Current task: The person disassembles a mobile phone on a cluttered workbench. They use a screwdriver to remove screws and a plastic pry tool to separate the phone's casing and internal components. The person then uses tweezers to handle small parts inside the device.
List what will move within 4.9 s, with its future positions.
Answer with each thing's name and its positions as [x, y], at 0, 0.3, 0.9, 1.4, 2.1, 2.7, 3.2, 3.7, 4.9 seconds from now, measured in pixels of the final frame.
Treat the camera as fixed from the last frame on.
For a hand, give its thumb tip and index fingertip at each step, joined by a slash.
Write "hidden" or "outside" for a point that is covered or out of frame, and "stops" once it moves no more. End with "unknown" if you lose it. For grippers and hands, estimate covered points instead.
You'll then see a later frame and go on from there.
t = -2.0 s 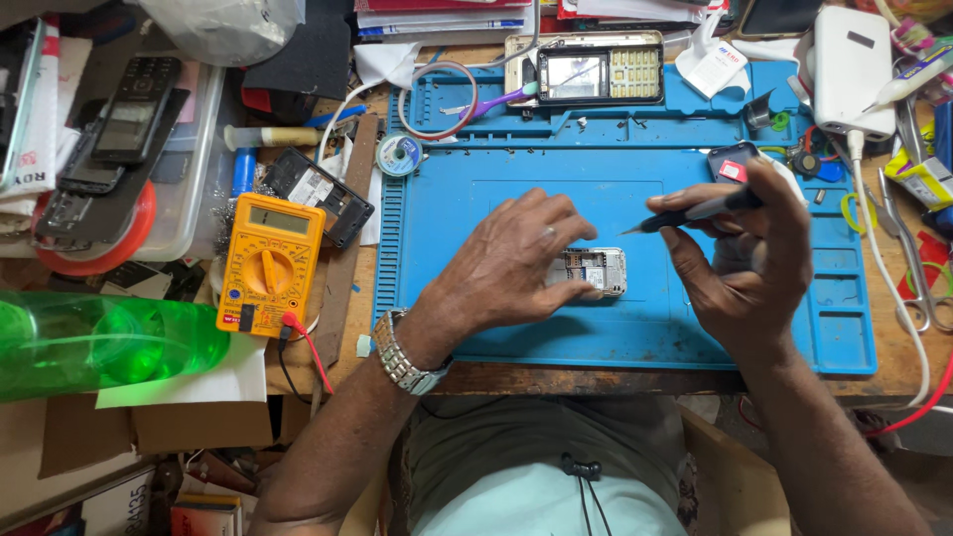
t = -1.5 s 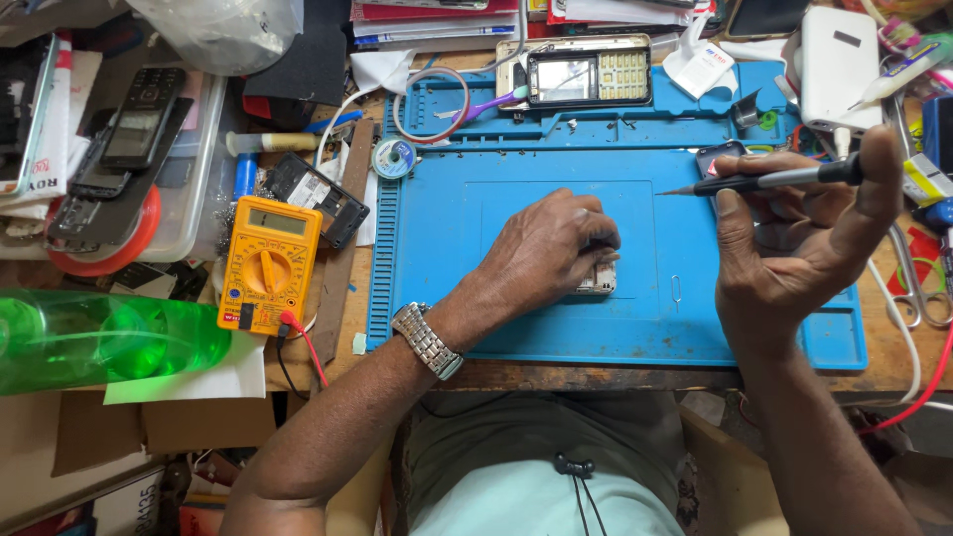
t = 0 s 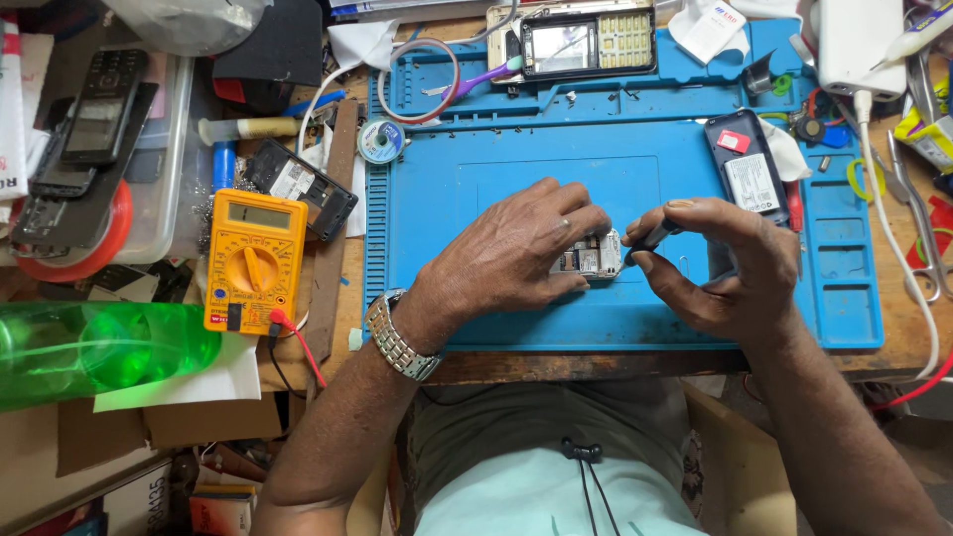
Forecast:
silver keypad phone body: [581, 256] [578, 256] [579, 258] [570, 250] [570, 250] [581, 255] [581, 249] [584, 256] [559, 248]
black and silver precision screwdriver: [655, 234] [642, 251] [639, 265] [642, 271] [663, 257] [658, 250] [660, 262] [665, 269] [799, 223]
left hand: [583, 291]/[601, 234] [583, 287]/[598, 236] [578, 293]/[612, 238] [628, 292]/[605, 262] [644, 285]/[644, 209] [637, 277]/[667, 194] [641, 305]/[665, 209] [596, 290]/[611, 233] [617, 274]/[617, 272]
right hand: [639, 253]/[672, 204] [619, 272]/[669, 223] [661, 276]/[678, 226] [648, 264]/[652, 221] [648, 266]/[673, 197] [646, 274]/[677, 203] [649, 273]/[683, 221] [648, 284]/[682, 221] [767, 237]/[937, 202]

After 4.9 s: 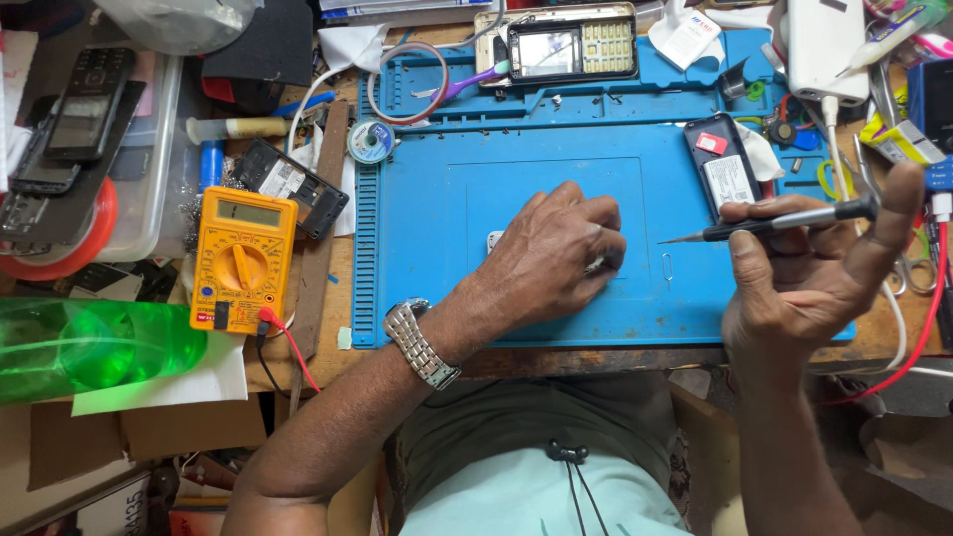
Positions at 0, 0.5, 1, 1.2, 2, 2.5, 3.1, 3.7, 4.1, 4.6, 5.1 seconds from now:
silver keypad phone body: [548, 252] [534, 254] [551, 245] [554, 259] [560, 160] [561, 173] [578, 176] [578, 180] [584, 188] [594, 197] [597, 202]
black and silver precision screwdriver: [771, 223] [765, 228] [697, 212] [691, 246] stops
blue plastic pry pick: [804, 140] [804, 140] [804, 140] [804, 140] [804, 140] [804, 140] hidden hidden [732, 188] [643, 253] [642, 257]
left hand: [604, 275]/[604, 273] [605, 271]/[605, 269] [532, 239]/[528, 208] [517, 278]/[528, 225] [563, 151]/[543, 87] [570, 160]/[555, 95] [586, 165]/[570, 94] [589, 168]/[570, 98] [594, 177]/[577, 106] [607, 194]/[588, 124] [613, 201]/[595, 125]
right hand: [745, 239]/[896, 202] [733, 254]/[871, 209] [684, 230]/[697, 164] [617, 267]/[615, 215] [601, 227]/[589, 199] [843, 183]/[850, 158] [810, 152]/[837, 155] [834, 127]/[859, 130] [750, 200]/[751, 188] [643, 259]/[653, 244] [641, 263]/[651, 253]

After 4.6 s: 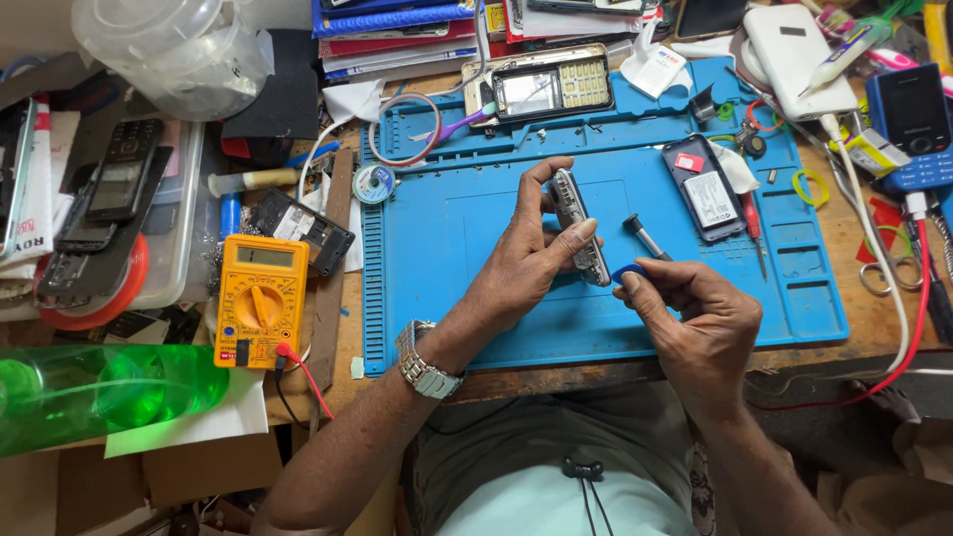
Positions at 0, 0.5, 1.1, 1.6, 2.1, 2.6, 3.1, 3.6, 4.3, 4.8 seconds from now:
silver keypad phone body: [579, 226] [581, 230] [590, 233] [596, 235] [592, 234] [589, 230] [593, 227] [600, 233] [610, 234] [614, 229]
blue plastic pry pick: [628, 274] [628, 278] [629, 272] [628, 246] [624, 234] [629, 230] [635, 226] [641, 228] hidden hidden
left hand: [589, 222]/[566, 162] [595, 229]/[571, 163] [607, 235]/[580, 168] [609, 245]/[591, 175] [615, 270]/[592, 167] [612, 267]/[592, 172] [622, 258]/[583, 167] [623, 265]/[595, 181] stops
right hand: [630, 279]/[638, 265] [629, 284]/[637, 273] [624, 276]/[642, 269] [619, 249]/[639, 242] [618, 236]/[635, 229] [610, 202]/[630, 196] [625, 228]/[649, 206] [631, 229]/[657, 221] [636, 239]/[657, 219] [642, 228]/[657, 216]

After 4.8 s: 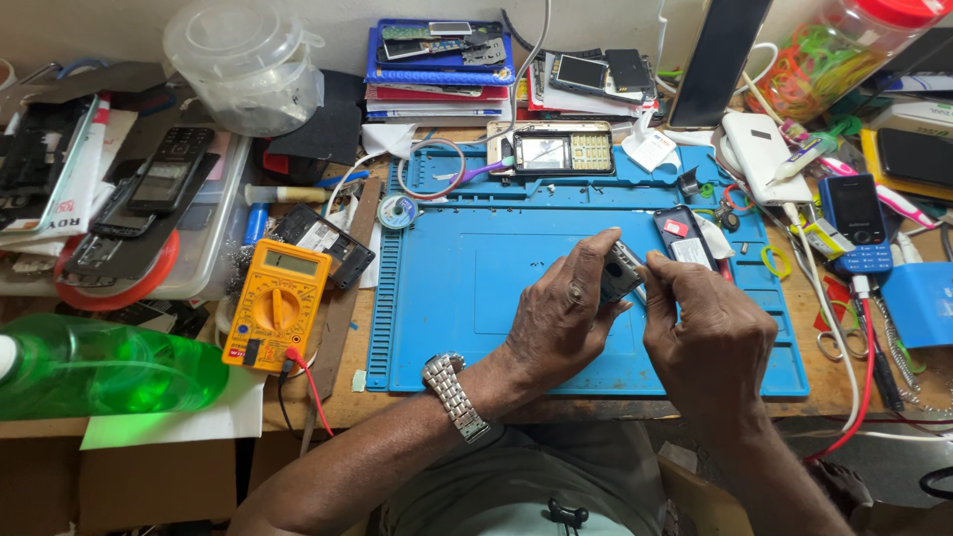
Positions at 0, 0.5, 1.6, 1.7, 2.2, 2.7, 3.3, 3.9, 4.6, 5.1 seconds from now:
silver keypad phone body: [618, 272] [625, 280] [626, 277] [630, 288] [637, 274] [588, 267] [566, 260] [569, 264] [573, 267] [581, 271]
blue plastic pry pick: hidden [663, 269] hidden hidden hidden hidden [612, 308] [627, 308] [610, 313] [609, 311]
left hand: [624, 307]/[613, 231] [631, 312]/[621, 248] [632, 310]/[623, 250] [634, 316]/[629, 254] [607, 285]/[645, 244] [584, 256]/[598, 223] [575, 251]/[547, 211] [582, 258]/[551, 213] [592, 267]/[553, 216] [600, 274]/[569, 222]
right hand: [644, 272]/[658, 263] [668, 271]/[679, 251] [652, 270]/[665, 265] [646, 261]/[659, 251] [630, 317]/[636, 297] [636, 291]/[633, 278] [609, 312]/[621, 293] [620, 326]/[637, 290] [612, 317]/[622, 301] [610, 312]/[620, 298]

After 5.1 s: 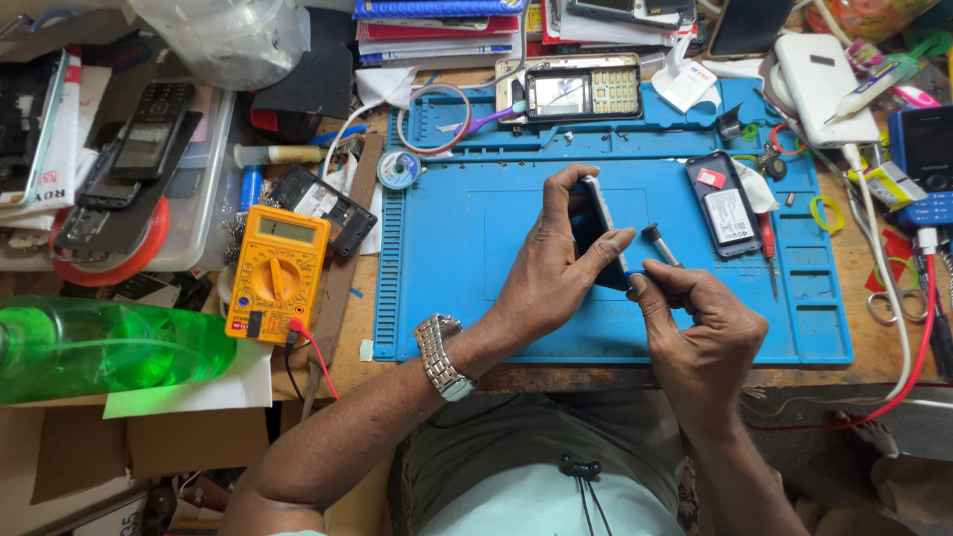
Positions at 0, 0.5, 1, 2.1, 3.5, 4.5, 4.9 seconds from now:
silver keypad phone body: [603, 231] [609, 237] [607, 245] [613, 247] [620, 248] [574, 208] [572, 207]
blue plastic pry pick: [634, 277] hidden hidden hidden [686, 257] hidden hidden
black phone front cover with keypad: [593, 235] [601, 243] [601, 250] [605, 250] [615, 251] [583, 203] [583, 205]
left hand: [626, 235]/[591, 174] [609, 224]/[600, 177] [616, 233]/[595, 185] [615, 283]/[607, 189] [638, 282]/[616, 171] [591, 225]/[548, 147] [592, 220]/[546, 141]
right hand: [636, 277]/[648, 261] [637, 261]/[648, 248] [628, 255]/[642, 240] [631, 230]/[647, 216] [695, 251]/[698, 229] [602, 276]/[599, 236] [603, 276]/[599, 239]

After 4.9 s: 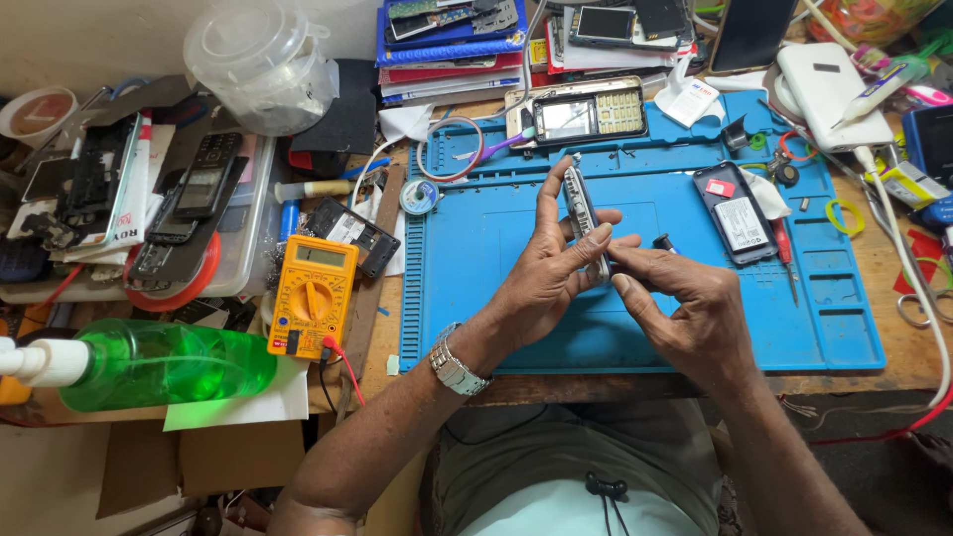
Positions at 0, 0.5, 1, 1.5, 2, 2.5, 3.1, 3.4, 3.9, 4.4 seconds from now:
silver keypad phone body: [585, 220] [583, 226] [580, 227] [596, 224] [615, 232] [633, 249] [583, 205] [566, 198] [568, 205] [578, 214]
black phone front cover with keypad: [593, 217] [588, 224] [581, 225] [603, 226] [632, 240] [662, 263] [677, 229] [670, 206] [655, 202] [655, 202]
left hand: [604, 231]/[559, 162] [598, 223]/[556, 165] [585, 215]/[557, 165] [614, 252]/[570, 154] [619, 285]/[618, 177] [611, 286]/[654, 207] [573, 226]/[593, 179] [536, 191]/[579, 169] [524, 188]/[588, 200] [536, 197]/[602, 202]
right hand: [619, 284]/[613, 249] [620, 277]/[609, 243] [614, 288]/[604, 244] [640, 283]/[639, 228] [651, 231]/[643, 189] [673, 239]/[659, 203] [732, 183]/[707, 168] [729, 176]/[715, 154] [594, 263]/[572, 227] [605, 221]/[593, 196]

